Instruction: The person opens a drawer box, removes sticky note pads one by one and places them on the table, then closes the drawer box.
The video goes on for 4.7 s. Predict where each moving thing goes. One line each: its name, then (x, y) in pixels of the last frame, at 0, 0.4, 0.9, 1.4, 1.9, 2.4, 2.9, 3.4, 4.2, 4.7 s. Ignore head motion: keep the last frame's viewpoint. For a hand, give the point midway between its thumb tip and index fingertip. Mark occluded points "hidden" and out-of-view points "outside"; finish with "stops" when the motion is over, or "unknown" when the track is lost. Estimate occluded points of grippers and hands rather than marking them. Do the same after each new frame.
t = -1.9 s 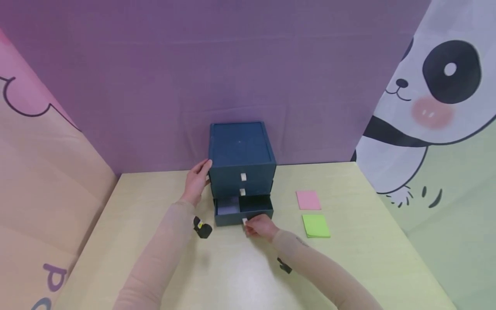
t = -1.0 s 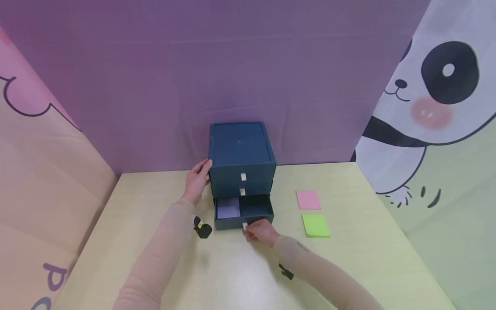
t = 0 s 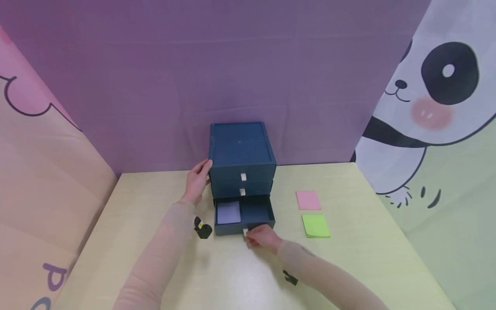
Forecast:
dark blue drawer with white pull tab: (244, 216) (244, 217) (245, 219) (244, 222) (245, 222) (245, 224) stops
right hand: (247, 236) (247, 239) (247, 244) (248, 247) (248, 250) (247, 253) (248, 256) (248, 258) (247, 252) (234, 219)

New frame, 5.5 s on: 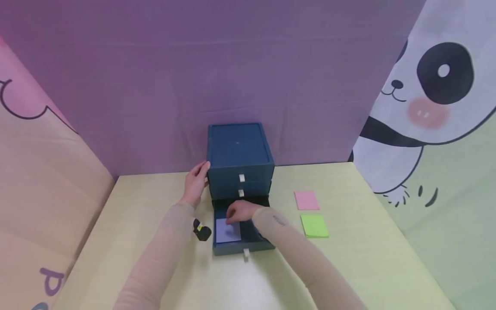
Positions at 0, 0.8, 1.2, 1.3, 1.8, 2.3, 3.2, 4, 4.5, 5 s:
lavender sticky note pad: (228, 230) (228, 230) (228, 230) (228, 230) (228, 230) (228, 227) (229, 220) (233, 218) (241, 221) (259, 226)
right hand: (227, 221) (232, 225) (233, 227) (233, 227) (233, 224) (234, 220) (235, 211) (239, 207) (247, 210) (264, 216)

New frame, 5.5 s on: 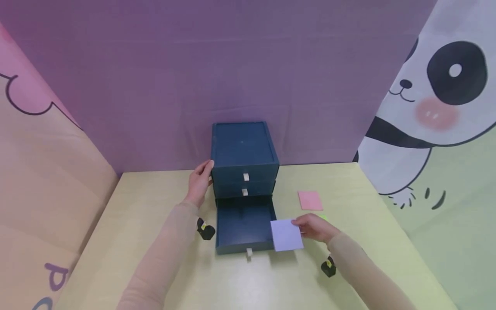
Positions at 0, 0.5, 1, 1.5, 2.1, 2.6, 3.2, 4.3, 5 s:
lavender sticky note pad: (287, 235) (309, 248) (322, 257) (328, 258) stops
right hand: (290, 224) (312, 237) (325, 247) (334, 248) (336, 250) (335, 247) (333, 235) (267, 261) (249, 259)

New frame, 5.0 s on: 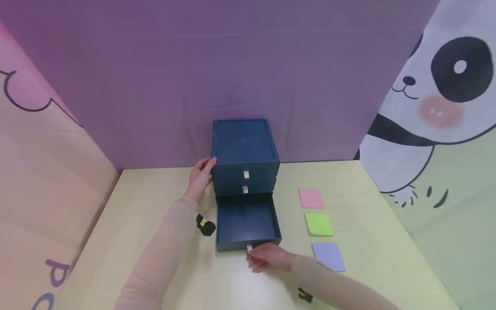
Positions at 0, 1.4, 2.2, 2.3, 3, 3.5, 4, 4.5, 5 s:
dark blue drawer with white pull tab: (248, 223) (246, 220) (245, 217) (245, 217) (246, 215) (245, 212) (246, 209) stops
right hand: (249, 256) (246, 249) (245, 242) (245, 242) (245, 235) (244, 230) (245, 224) (246, 220) (246, 216)

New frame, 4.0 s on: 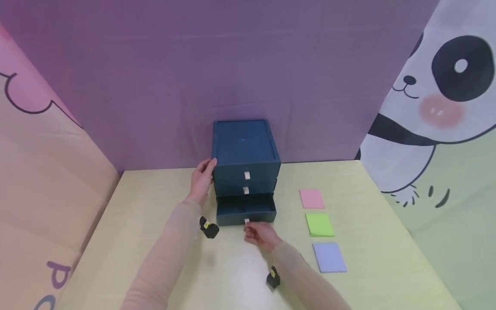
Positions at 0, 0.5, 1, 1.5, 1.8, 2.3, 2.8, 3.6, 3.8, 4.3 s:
dark blue drawer with white pull tab: (246, 210) (247, 209) (246, 207) (246, 206) (245, 204) stops
right hand: (246, 225) (247, 221) (247, 217) (247, 214) (246, 211) (246, 210) stops

